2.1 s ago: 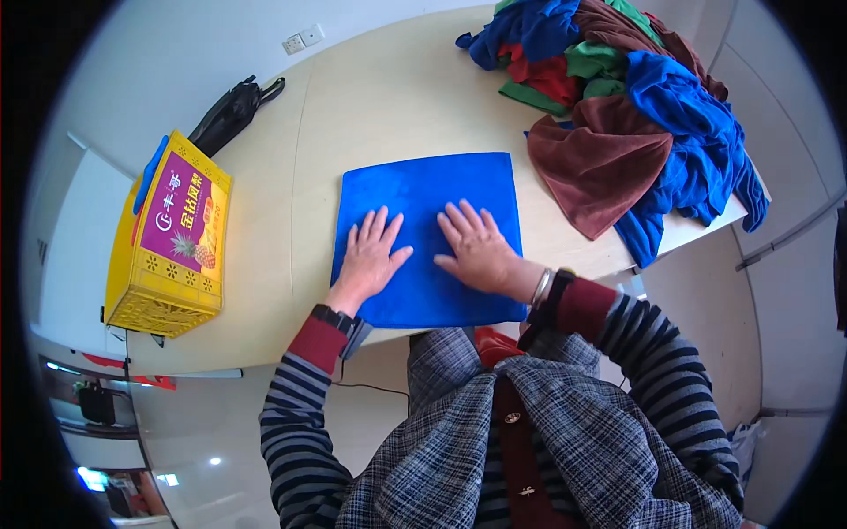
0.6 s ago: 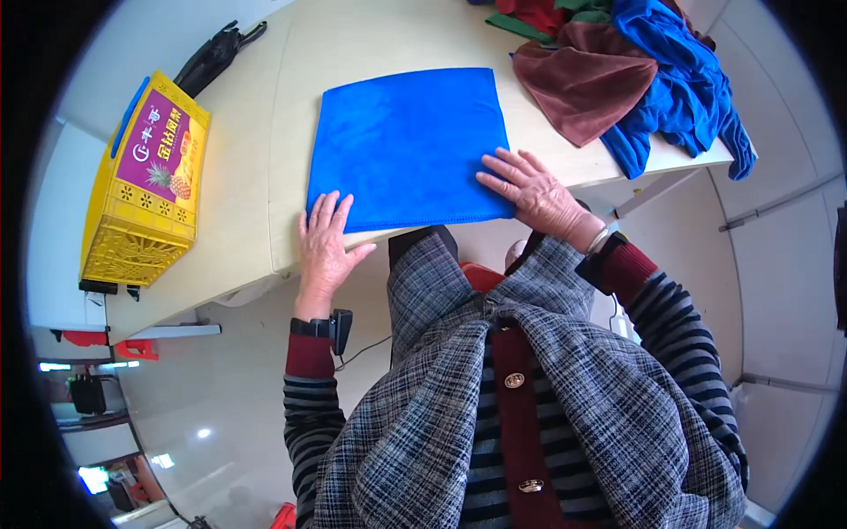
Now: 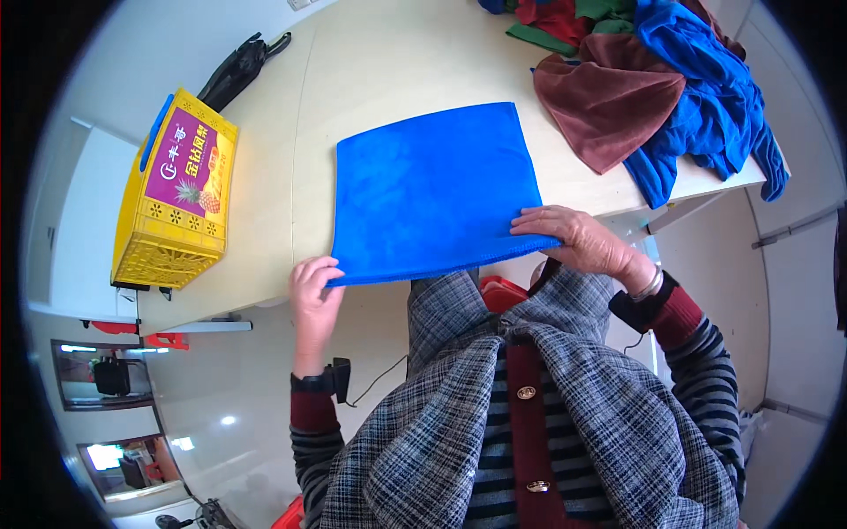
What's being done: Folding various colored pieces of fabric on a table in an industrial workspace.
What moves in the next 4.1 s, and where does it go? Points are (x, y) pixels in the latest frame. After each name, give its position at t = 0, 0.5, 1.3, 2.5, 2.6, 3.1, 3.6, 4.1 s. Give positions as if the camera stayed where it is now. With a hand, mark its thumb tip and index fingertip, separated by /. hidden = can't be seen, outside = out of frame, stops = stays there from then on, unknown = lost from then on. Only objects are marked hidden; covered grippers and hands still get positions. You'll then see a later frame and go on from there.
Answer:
blue cloth: (434, 196) (432, 167) (435, 169) (430, 174) (429, 173) (434, 178) stops
left hand: (341, 283)/(338, 267) (339, 159)/(340, 158) (345, 165)/(340, 158) (339, 236)/(321, 209) (340, 236)/(321, 209) (342, 239)/(324, 212) stops
right hand: (536, 248)/(514, 224) (504, 111)/(505, 123) (515, 137)/(523, 135) (529, 192)/(534, 181) (528, 192)/(533, 182) (548, 193)/(551, 185) (448, 213)/(450, 176) (456, 176)/(466, 136)

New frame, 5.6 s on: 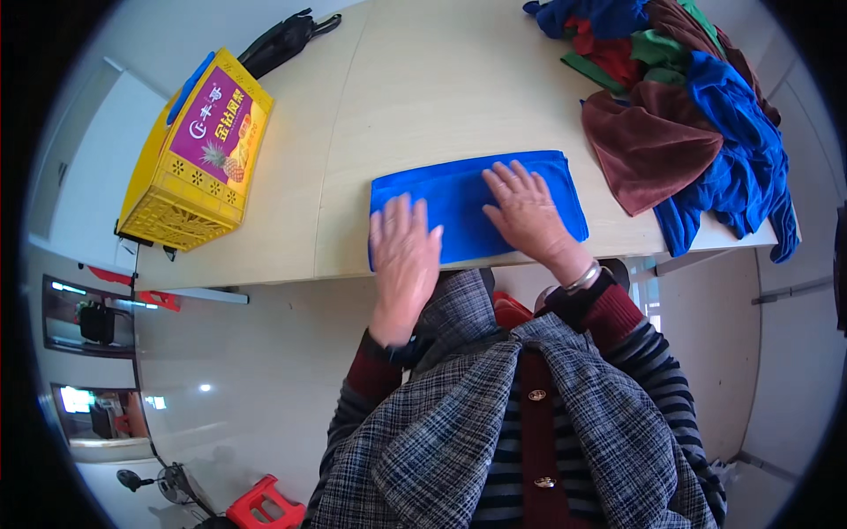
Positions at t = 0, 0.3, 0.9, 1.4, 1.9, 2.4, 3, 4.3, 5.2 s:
blue cloth: (474, 209) (474, 209) (474, 209) (474, 209) (474, 209) (474, 209) (474, 209) (450, 207) (501, 186)
left hand: (442, 231)/(417, 199) (443, 215)/(429, 187) (411, 209)/(384, 186) (460, 210)/(446, 178) (424, 207)/(402, 180) (383, 217)/(360, 198) (466, 216)/(456, 186) (375, 197)/(379, 182) (526, 172)/(502, 133)
right hand: (491, 204)/(495, 168) (481, 211)/(485, 176) (541, 193)/(555, 160) (499, 202)/(504, 169) (529, 190)/(538, 160) (550, 191)/(560, 161) (474, 210)/(474, 177) (444, 208)/(449, 176) (472, 288)/(469, 268)

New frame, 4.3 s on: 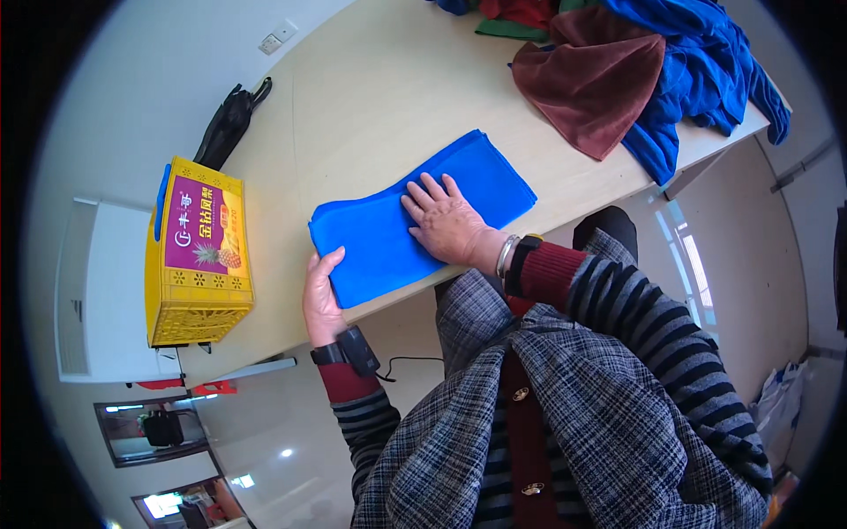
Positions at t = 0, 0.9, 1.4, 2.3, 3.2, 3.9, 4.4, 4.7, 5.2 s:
blue cloth: (418, 225) (459, 185) (458, 184) (458, 183) (450, 200) stops
left hand: (341, 248)/(343, 231) (474, 162)/(439, 134) (481, 152)/(443, 132) (469, 218)/(455, 183) (449, 187)/(421, 164) (459, 215)/(424, 188) unknown
right hand: (412, 229)/(406, 197) (466, 294)/(458, 276) (467, 290)/(454, 273) (435, 238)/(430, 216) (443, 183)/(439, 154) unknown

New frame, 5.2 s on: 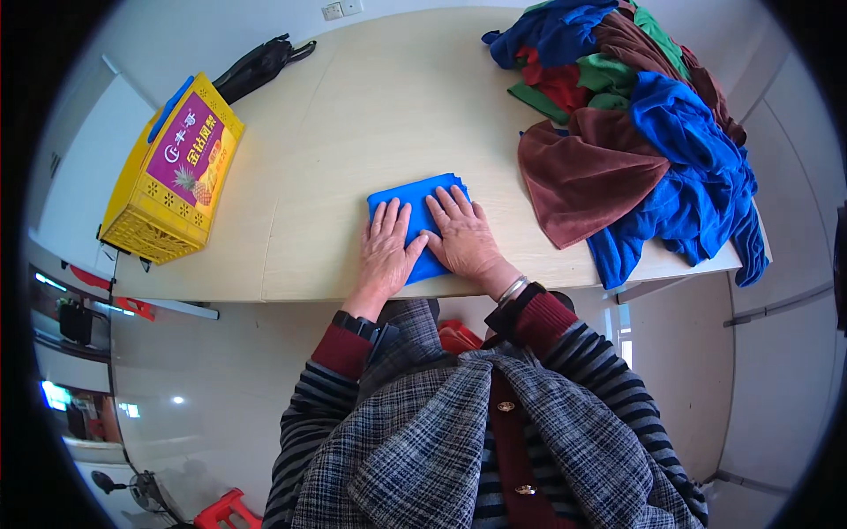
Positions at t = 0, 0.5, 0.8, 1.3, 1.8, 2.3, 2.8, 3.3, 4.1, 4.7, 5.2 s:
blue cloth: (421, 227) (421, 227) (421, 227) (421, 227) (429, 223) (350, 203) (258, 200) (252, 196) (249, 205) stops
reddish-brown cloth: (590, 175) (590, 175) (590, 175) (590, 175) (590, 175) (590, 175) (590, 175) (581, 171) (564, 178) (415, 197) (416, 212)
left hand: (424, 239)/(404, 205) (426, 242)/(407, 207) (427, 239)/(408, 205) (426, 243)/(408, 204) (444, 274)/(449, 223) (386, 231)/(371, 191) (280, 199)/(260, 184) (289, 206)/(282, 190) (370, 240)/(377, 218) (343, 208)/(342, 190) (319, 237)/(329, 217)

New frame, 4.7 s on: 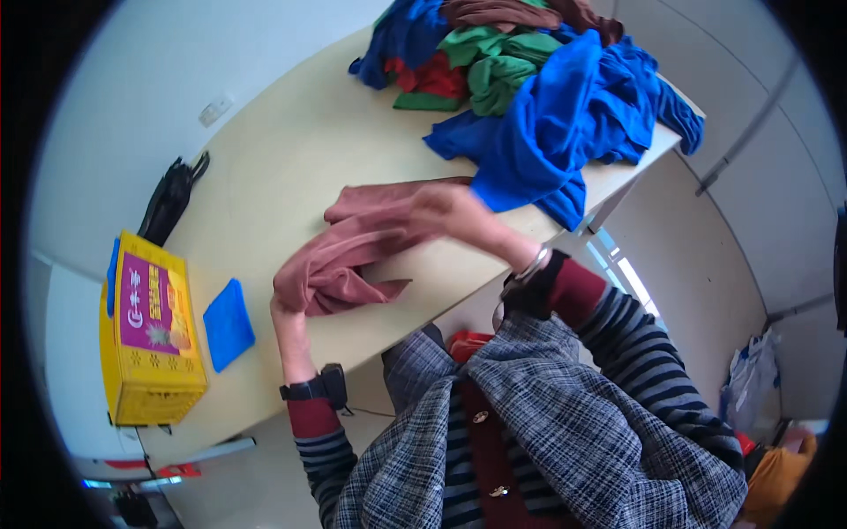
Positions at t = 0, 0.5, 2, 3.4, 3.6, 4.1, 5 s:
reddish-brown cloth: (364, 245) (372, 258) (301, 256) (369, 290) (372, 286) (378, 287) (367, 264)
left hand: (308, 288)/(298, 273) (301, 324)/(300, 303) (167, 301)/(169, 293) (336, 271)/(335, 266) (359, 258)/(358, 254) (371, 256)/(369, 249) (412, 361)/(399, 347)
right hand: (412, 216)/(411, 212) (441, 185)/(440, 166) (475, 68)/(468, 72) (389, 234)/(371, 217) (375, 239)/(353, 222) (375, 241)/(354, 232) (348, 181)/(335, 183)

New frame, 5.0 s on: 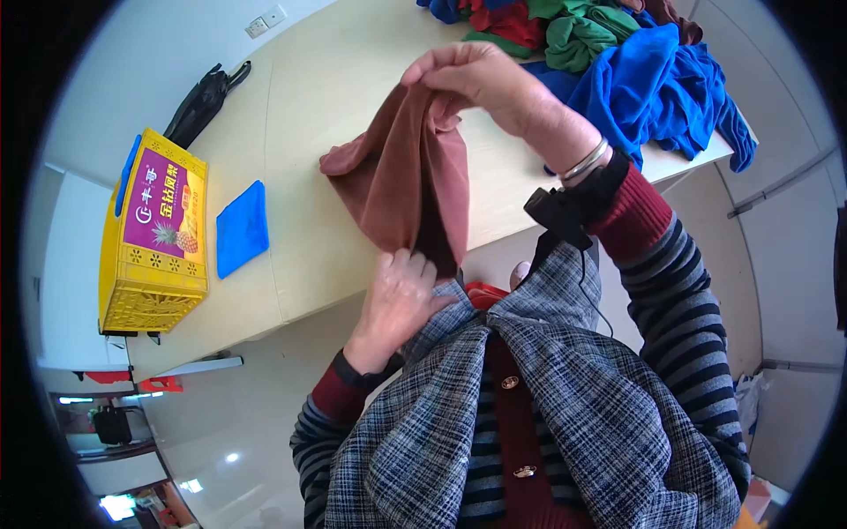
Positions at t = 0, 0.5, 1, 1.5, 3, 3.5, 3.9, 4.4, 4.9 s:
reddish-brown cloth: (413, 179) (386, 134) (375, 145) (352, 112) (381, 173) (371, 189) (380, 200) stops
left hand: (437, 292)/(428, 274) (232, 237)/(216, 231) (203, 242)/(190, 246) (173, 171)/(174, 160) (353, 273)/(348, 260) (328, 290)/(326, 279) (316, 314)/(319, 307) (364, 295)/(360, 282) (340, 310)/(336, 303)
right hand: (422, 82)/(406, 82) outside outside outside (421, 225)/(406, 207) (494, 180)/(485, 173) (521, 196)/(519, 193) (486, 193)/(492, 188) (474, 191)/(477, 190)

